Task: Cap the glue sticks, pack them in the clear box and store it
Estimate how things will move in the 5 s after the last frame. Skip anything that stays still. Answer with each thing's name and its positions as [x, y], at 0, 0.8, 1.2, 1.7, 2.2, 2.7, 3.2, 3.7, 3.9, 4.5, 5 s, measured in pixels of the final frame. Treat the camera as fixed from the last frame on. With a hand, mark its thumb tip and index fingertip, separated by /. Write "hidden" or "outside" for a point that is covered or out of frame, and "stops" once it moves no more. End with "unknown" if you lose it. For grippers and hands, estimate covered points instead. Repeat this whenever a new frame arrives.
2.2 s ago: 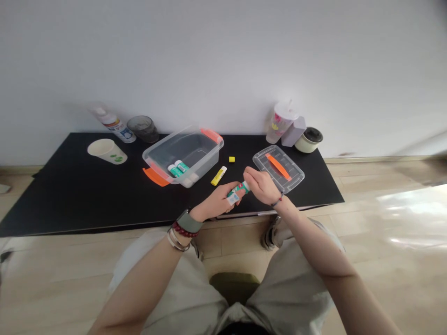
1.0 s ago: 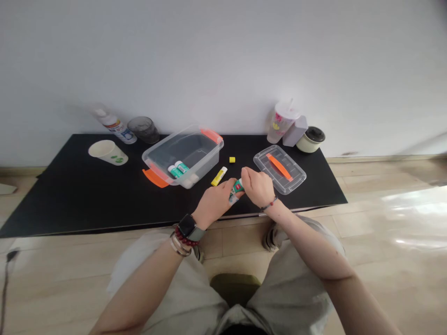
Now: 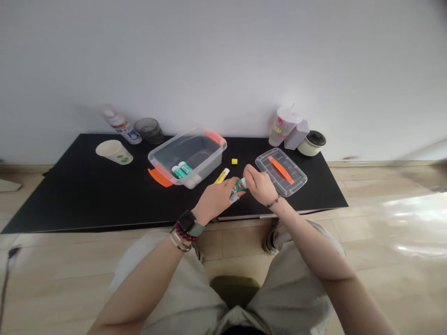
green glue stick with white cap: [239, 188] [233, 178] [201, 151] [197, 155] [194, 159] [190, 163] stops
yellow glue stick: [222, 176] [222, 176] [222, 176] [222, 176] [222, 176] [223, 177] [223, 180] [221, 179] [230, 184] [233, 199] [239, 198]
small yellow cap: [235, 161] [235, 161] [235, 161] [235, 161] [235, 161] [235, 161] [239, 166] [242, 169] [245, 176] [244, 191] [244, 188]
left hand: [244, 192]/[238, 185] [232, 180]/[231, 169] [199, 155]/[202, 151] [201, 170]/[202, 167] unknown
right hand: [245, 173]/[244, 181] [246, 170]/[244, 170] [254, 166]/[248, 163] [252, 167]/[246, 165] [253, 166]/[248, 167] [252, 162]/[251, 168] [235, 170]/[230, 159] [239, 170]/[240, 168] [243, 172]/[241, 172] [241, 185]/[242, 184] [240, 177]/[247, 190]

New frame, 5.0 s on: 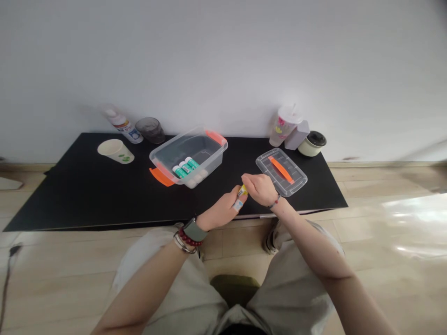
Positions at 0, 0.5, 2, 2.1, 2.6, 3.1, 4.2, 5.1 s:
clear plastic box with orange latches: [189, 158] [189, 158] [189, 158] [189, 158] [189, 158] [189, 158] [229, 171] [232, 176]
clear lid with orange handle: [281, 171] [281, 171] [281, 171] [281, 171] [281, 171] [281, 171] [281, 171] [301, 149]
yellow glue stick: [240, 197] [240, 200] [205, 147] [202, 151] [201, 161] hidden [253, 183] [253, 183]
small yellow cap: [244, 188] [247, 192] [212, 147] [208, 153] hidden hidden [252, 176] [252, 176]
left hand: [247, 196]/[243, 201] [247, 195]/[244, 203] [202, 149]/[208, 146] [200, 149]/[205, 151] [201, 161]/[202, 162] unknown
right hand: [242, 177]/[247, 190] [244, 178]/[237, 180] [244, 169]/[243, 168] [245, 169]/[243, 168] [240, 175]/[239, 174] [238, 183]/[237, 181] [287, 167]/[288, 164] [301, 157]/[303, 152]

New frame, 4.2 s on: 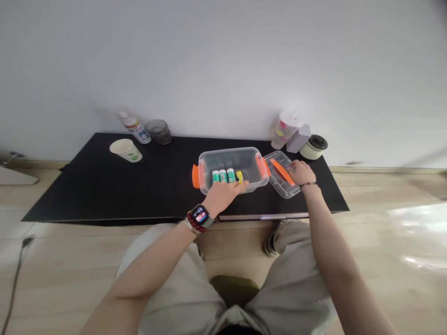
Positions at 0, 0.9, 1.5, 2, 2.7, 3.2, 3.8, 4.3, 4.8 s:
clear plastic box with orange latches: [231, 170] [234, 176] [234, 174] [236, 179] [236, 180] [236, 180] [238, 179] [239, 172] [238, 172]
clear lid with orange handle: [282, 173] [301, 152] [284, 152] [241, 162] [235, 172] [236, 172] [238, 170] [239, 162] [238, 162]
left hand: [232, 189]/[246, 183] [235, 196]/[248, 191] [243, 198]/[249, 186] [202, 157]/[206, 163] [208, 163]/[208, 157] [206, 169]/[211, 152] [207, 165]/[212, 168] [219, 163]/[217, 156] [219, 161]/[217, 154]
right hand: [288, 169]/[289, 166] [301, 160]/[303, 155] [274, 164]/[274, 152] [252, 169]/[247, 160] [241, 172]/[242, 159] [241, 172]/[245, 155] [266, 165]/[268, 162] [265, 164]/[268, 154] [266, 162]/[265, 154]

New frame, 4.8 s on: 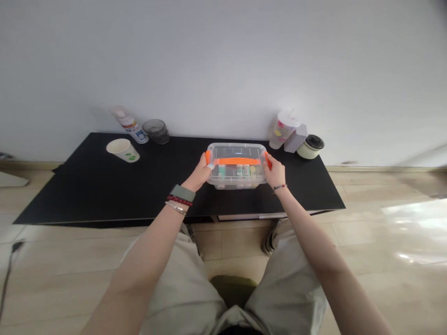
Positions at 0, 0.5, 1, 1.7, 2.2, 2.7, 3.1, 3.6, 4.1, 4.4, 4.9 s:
clear plastic box with orange latches: [237, 171] [236, 171] [237, 171] [237, 171] [237, 171] [237, 171] [242, 177] [286, 227] [266, 246] [258, 249] [252, 255]
clear lid with orange handle: [237, 162] [236, 162] [239, 161] [239, 161] [239, 161] [239, 161] [243, 168] [290, 222] [267, 243] [259, 246] [252, 250]
white drawer: [261, 216] [261, 216] [261, 216] [277, 230] [277, 266] [274, 283] [277, 290] [286, 294] [284, 302] [282, 297] [282, 295]
left hand: [218, 161]/[215, 154] [215, 158]/[212, 152] [222, 196]/[230, 190] [229, 230]/[236, 221] [242, 252]/[244, 244] [242, 274]/[244, 265] [242, 281]/[245, 271] [244, 287]/[245, 276] [243, 294]/[244, 283] stops
right hand: [264, 162]/[263, 154] [255, 172]/[251, 169] [259, 221]/[259, 226] [264, 222]/[264, 223] [247, 210]/[242, 206] [241, 163]/[238, 157] [242, 171]/[245, 161] [289, 226]/[285, 215] [270, 248]/[265, 239] [261, 251]/[256, 243] [254, 255]/[249, 244]

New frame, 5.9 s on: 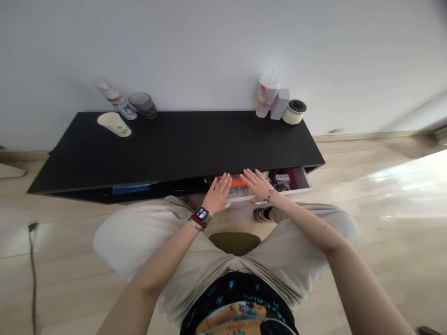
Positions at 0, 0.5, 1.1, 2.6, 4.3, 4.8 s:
clear plastic box with orange latches: [239, 190] [239, 190] [239, 190] [239, 190] [239, 190] [249, 194]
clear lid with orange handle: [239, 183] [239, 183] [239, 183] [239, 183] [239, 183] [248, 186]
white drawer: [264, 198] [265, 182] [266, 178] [258, 175] hidden [268, 220]
left hand: [232, 202]/[233, 179] [228, 185]/[232, 167] [226, 178]/[232, 168] [184, 128]/[181, 116] unknown
right hand: [249, 201]/[240, 177] [244, 185]/[239, 166] [244, 177]/[238, 167] [248, 132]/[252, 114] unknown

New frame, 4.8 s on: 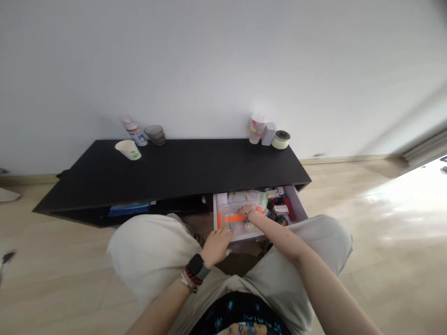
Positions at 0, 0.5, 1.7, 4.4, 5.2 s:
clear plastic box with orange latches: [243, 204] [252, 210] [226, 163] [221, 161] [210, 154]
clear lid with orange handle: [243, 198] [251, 203] [225, 154] [238, 136] [260, 163]
left hand: [227, 249]/[235, 229] [222, 241]/[217, 215] [204, 155]/[202, 160] [198, 160]/[198, 164] [189, 154]/[191, 149]

